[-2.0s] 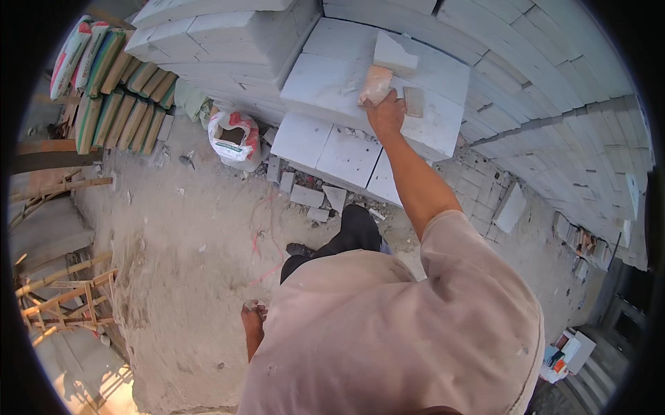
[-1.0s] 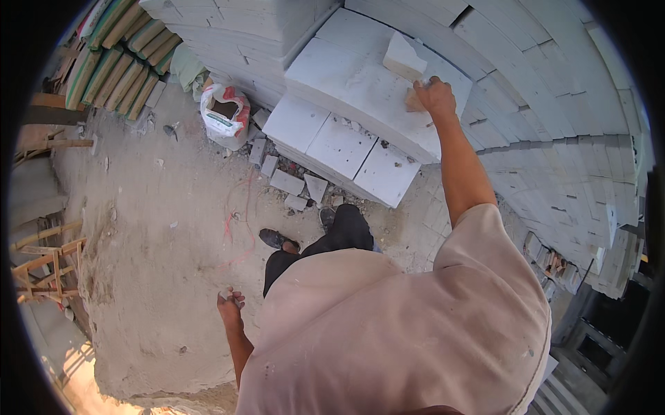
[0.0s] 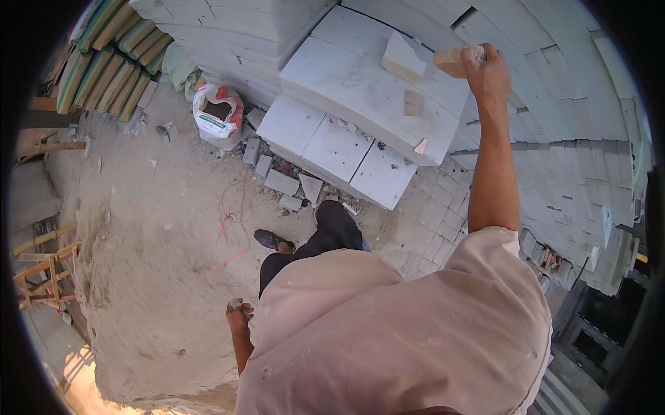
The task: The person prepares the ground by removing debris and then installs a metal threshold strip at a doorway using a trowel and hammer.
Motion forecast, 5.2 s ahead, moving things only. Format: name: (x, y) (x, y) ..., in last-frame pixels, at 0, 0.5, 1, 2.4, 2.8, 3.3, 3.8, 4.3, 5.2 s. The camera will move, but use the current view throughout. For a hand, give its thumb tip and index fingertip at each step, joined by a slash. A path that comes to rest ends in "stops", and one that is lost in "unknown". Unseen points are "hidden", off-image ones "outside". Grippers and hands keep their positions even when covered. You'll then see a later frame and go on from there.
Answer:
orange brick: (455, 61) (422, 89) (376, 78) (376, 78) (376, 78) (376, 78) hidden hidden hidden
stack of grey tile pieces: (236, 304) (229, 302) (225, 301) (333, 209) (272, 290) (369, 384) (385, 406) outside outside
left hand: (237, 301)/(239, 299) (235, 302)/(235, 296) (230, 301)/(231, 295) (323, 190)/(338, 187) (284, 290)/(282, 284) (364, 385)/(360, 382) (391, 413)/(380, 409) outside outside
right hand: (460, 54)/(470, 52) (428, 72)/(439, 70) (407, 116)/(420, 109) (395, 158)/(415, 141) (426, 143)/(435, 132) (357, 225)/(352, 224) (273, 301)/(273, 301) (282, 382)/(282, 380) (287, 395)/(287, 394)

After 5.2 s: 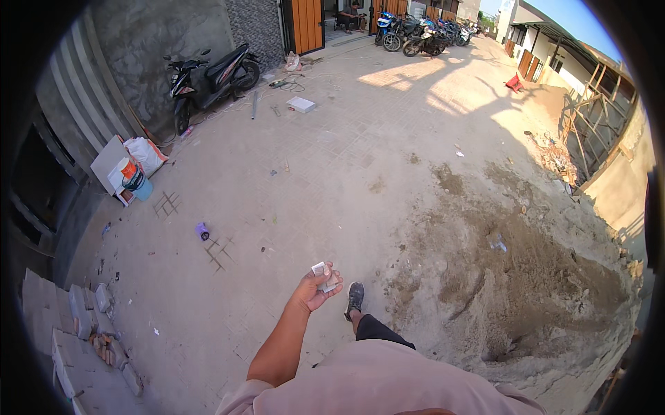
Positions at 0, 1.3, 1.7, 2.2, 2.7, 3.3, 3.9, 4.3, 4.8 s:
stack of grey tile pieces: (324, 276) (277, 124) (300, 138) (322, 104) (345, 58) (344, 68) (345, 46) (350, 47) (346, 42)
left hand: (329, 274)/(330, 266) (277, 122)/(276, 120) (299, 134)/(299, 133) (321, 103)/(321, 102) (347, 58)/(346, 59) (343, 67)/(343, 67) (345, 45)/(345, 45) (349, 46)/(349, 46) (345, 41)/(345, 42)
right hand: (454, 368)/(453, 371) (422, 184)/(421, 187) (390, 139)/(392, 141) (399, 95)/(401, 97) (410, 99)/(411, 100) (393, 55)/(395, 56) (400, 70)/(401, 71) (392, 53)/(393, 53) (385, 43)/(386, 44)

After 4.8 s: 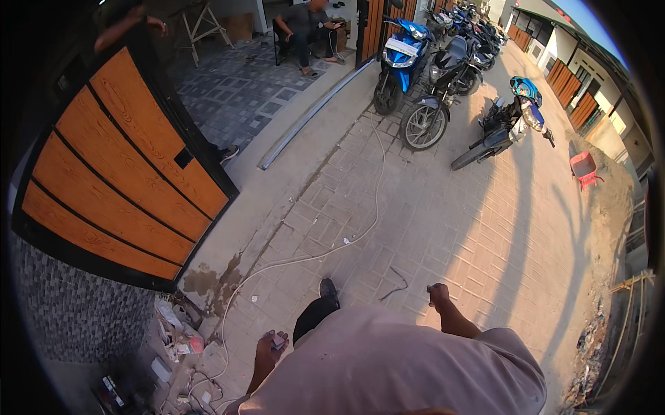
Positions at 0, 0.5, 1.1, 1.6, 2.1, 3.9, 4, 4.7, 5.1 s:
small pink-white tile shard: hidden (299, 148) (333, 75) (350, 63) (350, 59) (360, 80) (359, 80) (356, 85) (360, 87)
stack of grey tile pieces: (277, 341) (291, 144) (326, 73) (346, 62) (343, 61) (354, 75) (353, 74) (354, 76) hidden
left hand: (272, 331)/(273, 328) (294, 144)/(298, 142) (330, 73)/(333, 73) (347, 59)/(351, 62) (344, 59)/(347, 62) (357, 76)/(354, 77) (355, 75)/(352, 75) (353, 76)/(352, 76) (350, 78)/(347, 78)
right hand: (426, 287)/(428, 292) (419, 245)/(422, 249) (354, 78)/(356, 82) (350, 62)/(353, 64) (350, 57)/(350, 60) (359, 79)/(361, 80) (359, 79)/(360, 81) (356, 84)/(356, 86) (355, 83)/(354, 85)

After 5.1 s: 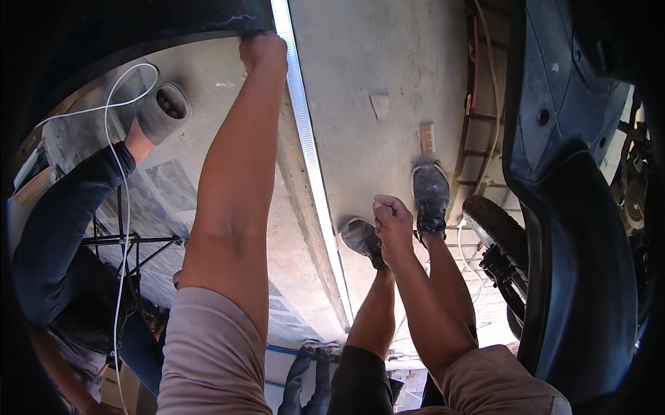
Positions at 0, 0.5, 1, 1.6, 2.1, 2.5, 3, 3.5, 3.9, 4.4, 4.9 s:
small pink-white tile shard: (394, 168) (403, 122) (374, 129) hidden hidden hidden hidden hidden (398, 127) (412, 144) (408, 155)
tapered beige tile piece: (379, 105) (384, 105) (334, 122) (264, 39) hidden hidden hidden hidden hidden hidden hidden
rectangular brown tile piece: (427, 138) (427, 138) (427, 138) (427, 138) (427, 138) (428, 134) (439, 136) (446, 136) (355, 121) (270, 38) hidden
left hand: (273, 39)/(265, 42) (284, 50)/(286, 40) (347, 114)/(346, 111) (277, 45)/(273, 43) (262, 23)/(263, 22) (273, 30)/(273, 30) (274, 25)/(278, 32) (378, 102)/(359, 83) (358, 118)/(359, 113) (266, 46)/(271, 48) (289, 34)/(285, 35)
right hand: (376, 204)/(376, 199) (394, 118)/(405, 116) (364, 119)/(371, 118) (377, 145)/(378, 144) (402, 151)/(403, 151) (420, 140)/(421, 141) (437, 140)/(453, 139) (450, 130)/(457, 135) (393, 109)/(396, 96) (402, 144)/(407, 131) (400, 152)/(403, 142)

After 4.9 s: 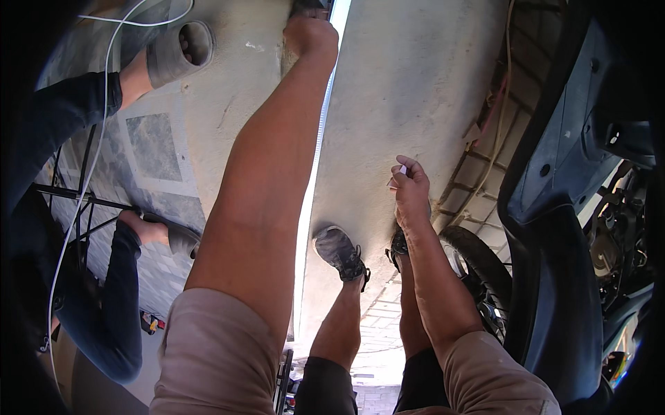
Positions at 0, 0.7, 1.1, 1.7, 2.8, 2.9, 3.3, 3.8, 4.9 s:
small pink-white tile shard: (400, 172) (396, 166) (364, 81) (322, 20) (319, 21) (318, 21) (318, 21) (320, 19) (321, 12)
left hand: (321, 21)/(315, 21) (338, 20)/(328, 17) (349, 83)/(345, 79) (309, 21)/(309, 20) (324, 21)/(316, 20) (332, 27)/(313, 23) (337, 27)/(317, 18) (337, 32)/(317, 28) (318, 14)/(306, 13)
right hand: (394, 168)/(398, 158) (396, 158)/(401, 150) (370, 78)/(373, 71) (400, 81)/(419, 61) (400, 85)/(417, 62) (395, 85)/(411, 61) (393, 84)/(411, 60) (395, 84)/(414, 63) (398, 83)/(418, 62)

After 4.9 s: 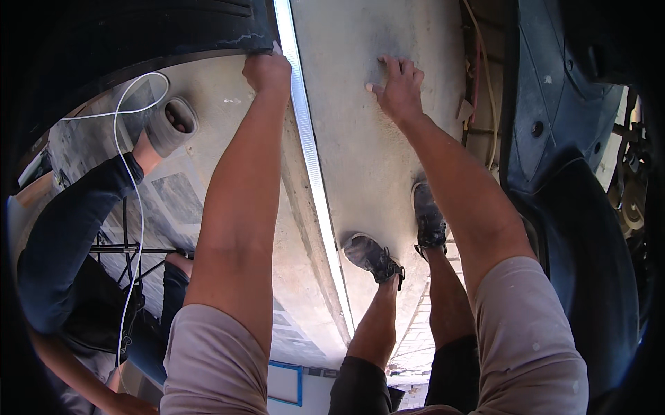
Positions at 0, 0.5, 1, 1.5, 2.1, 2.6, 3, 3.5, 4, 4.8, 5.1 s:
small pink-white tile shard: (276, 48) hidden hidden hidden hidden hidden (274, 80) (274, 68) (270, 54) (274, 52) (275, 52)
left hand: (273, 51)/(265, 54) (279, 87)/(277, 85) (290, 80)/(282, 76) (296, 81)/(283, 76) (295, 80)/(283, 76) (302, 78)/(289, 72) (278, 86)/(269, 76) (266, 76)/(268, 68) (264, 61)/(265, 56) (267, 58)/(271, 54) (271, 52)/(272, 54)
right hand: (372, 86)/(382, 59) (367, 85)/(379, 58) (367, 86)/(378, 58) (368, 86)/(380, 59) (367, 87)/(378, 59) (370, 85)/(381, 55) (373, 97)/(382, 77) (295, 121)/(316, 100) (293, 125)/(310, 105) (298, 123)/(310, 105) (293, 122)/(310, 106)

